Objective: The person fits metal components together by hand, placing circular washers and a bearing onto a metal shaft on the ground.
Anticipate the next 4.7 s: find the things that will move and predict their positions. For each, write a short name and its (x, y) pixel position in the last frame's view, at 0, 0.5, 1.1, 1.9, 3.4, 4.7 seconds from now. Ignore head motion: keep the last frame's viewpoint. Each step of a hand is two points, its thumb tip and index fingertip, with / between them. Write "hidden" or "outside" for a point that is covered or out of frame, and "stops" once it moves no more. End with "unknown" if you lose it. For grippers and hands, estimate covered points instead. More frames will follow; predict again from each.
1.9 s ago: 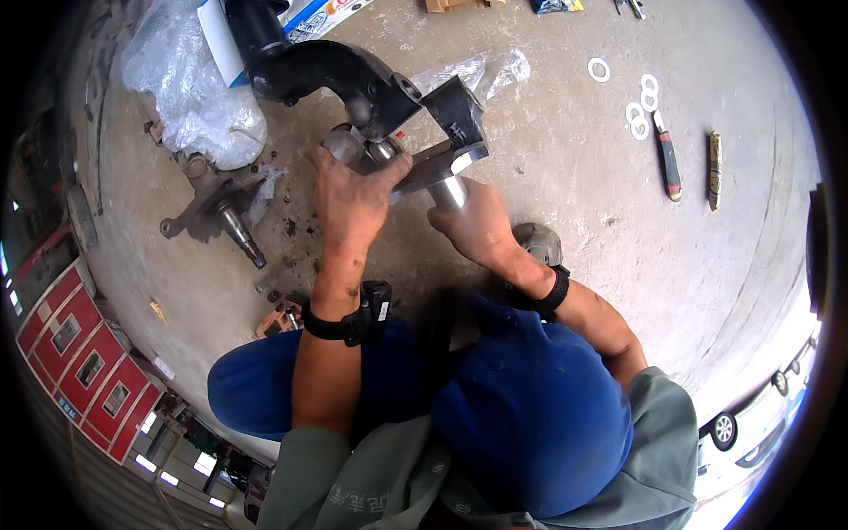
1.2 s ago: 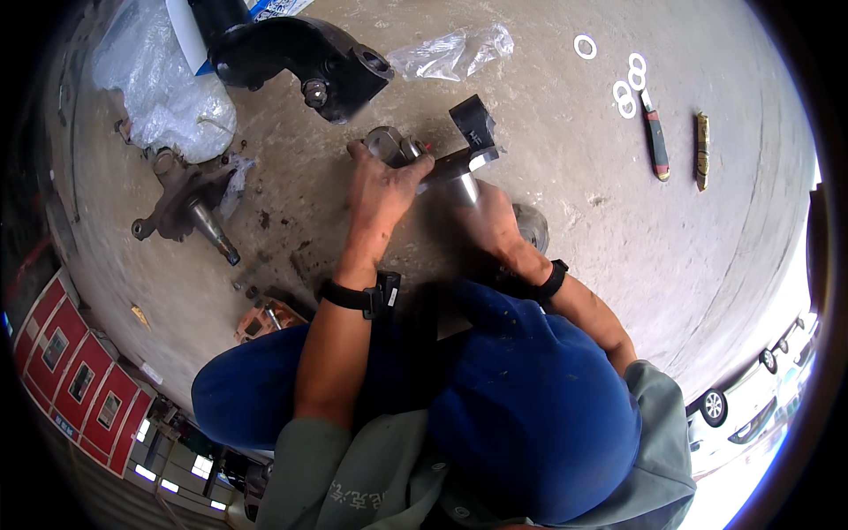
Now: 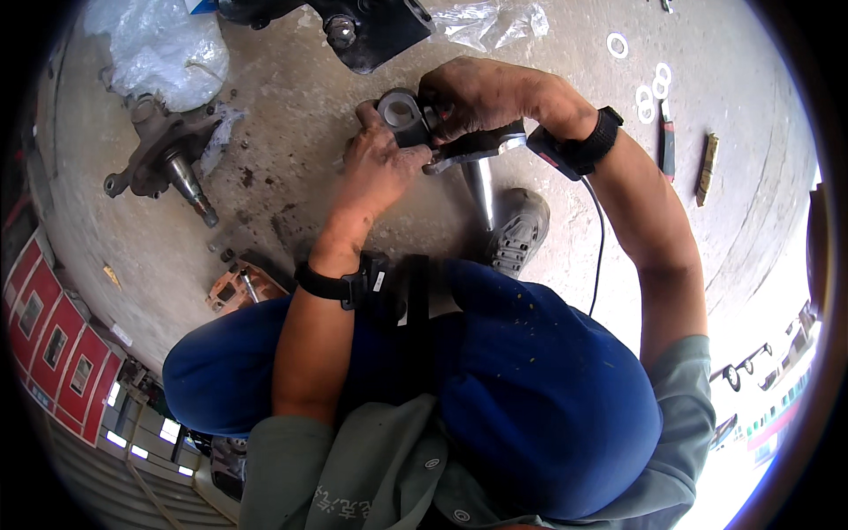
black steering knuckle with shiny spindle: (466, 148) (469, 142) (492, 139) stops
round metal thrust bearing: (431, 119) (449, 95) (488, 76) (492, 82) (571, 98) (578, 100)
thin silver shim washer: hidden hidden hidden hidden (483, 96) (633, 52)
left hand: (426, 156)/(411, 126) (427, 146)/(401, 109) (433, 119)/(396, 65) (475, 116)/(474, 92) (482, 104)/(450, 77) (449, 157)/(461, 132)
right hand: (443, 138)/(431, 104) (456, 112)/(436, 73) (504, 107)/(472, 48) (501, 112)/(486, 60) (583, 136)/(548, 61) (570, 141)/(569, 79)

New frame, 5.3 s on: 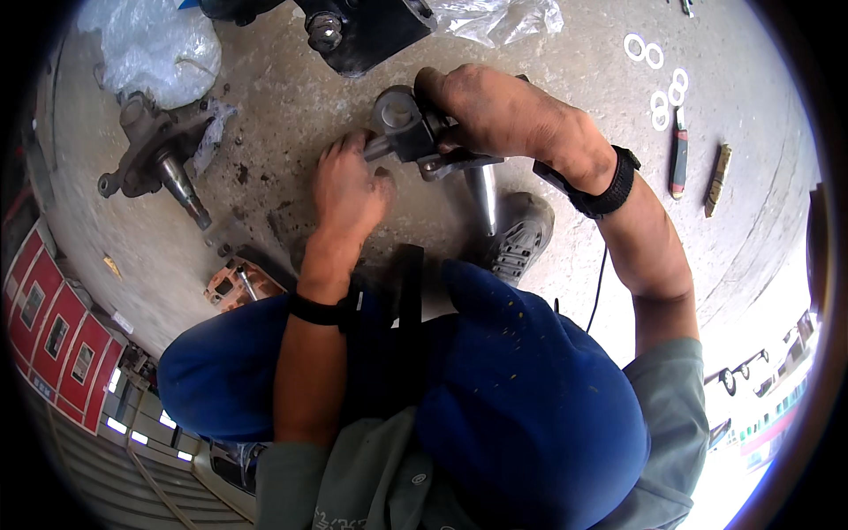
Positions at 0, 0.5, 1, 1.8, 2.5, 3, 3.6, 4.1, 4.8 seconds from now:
black steering knuckle with shiny spindle: (457, 159) (462, 157) (470, 145) (439, 121) (434, 124) (428, 116) (421, 95) stops
round metal thrust bearing: (435, 122) (432, 120) (350, 63) stops
left hand: (377, 172)/(367, 136) (385, 155)/(377, 148) (384, 155)/(377, 150) (343, 140)/(347, 126) (335, 140)/(328, 129) (318, 132)/(316, 120) (320, 123)/(317, 115) (311, 115)/(303, 104) (315, 113)/(304, 111)
right hand: (438, 130)/(420, 92) (439, 127)/(432, 88) (524, 183)/(541, 167) (431, 169)/(445, 166) (428, 169)/(435, 168) (422, 159)/(430, 151) (408, 150)/(424, 152) (405, 137)/(416, 125) (411, 127)/(408, 104)

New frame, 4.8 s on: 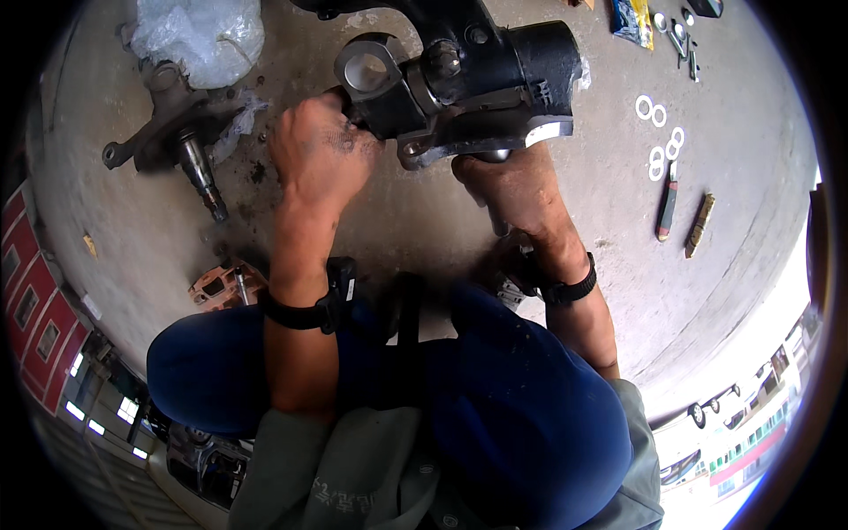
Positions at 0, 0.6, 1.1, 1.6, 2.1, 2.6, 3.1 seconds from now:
left hand: (365, 127)/(352, 122) (387, 134)/(363, 112) (466, 100)/(413, 97) (438, 81)/(408, 85) (446, 77)/(411, 84) (433, 80)/(396, 90) (442, 80)/(407, 89)
right hand: (462, 158)/(459, 136) (462, 163)/(465, 129) (462, 152)/(454, 128) (434, 139)/(448, 117) (443, 128)/(449, 119) (430, 143)/(443, 121) (445, 149)/(456, 125)

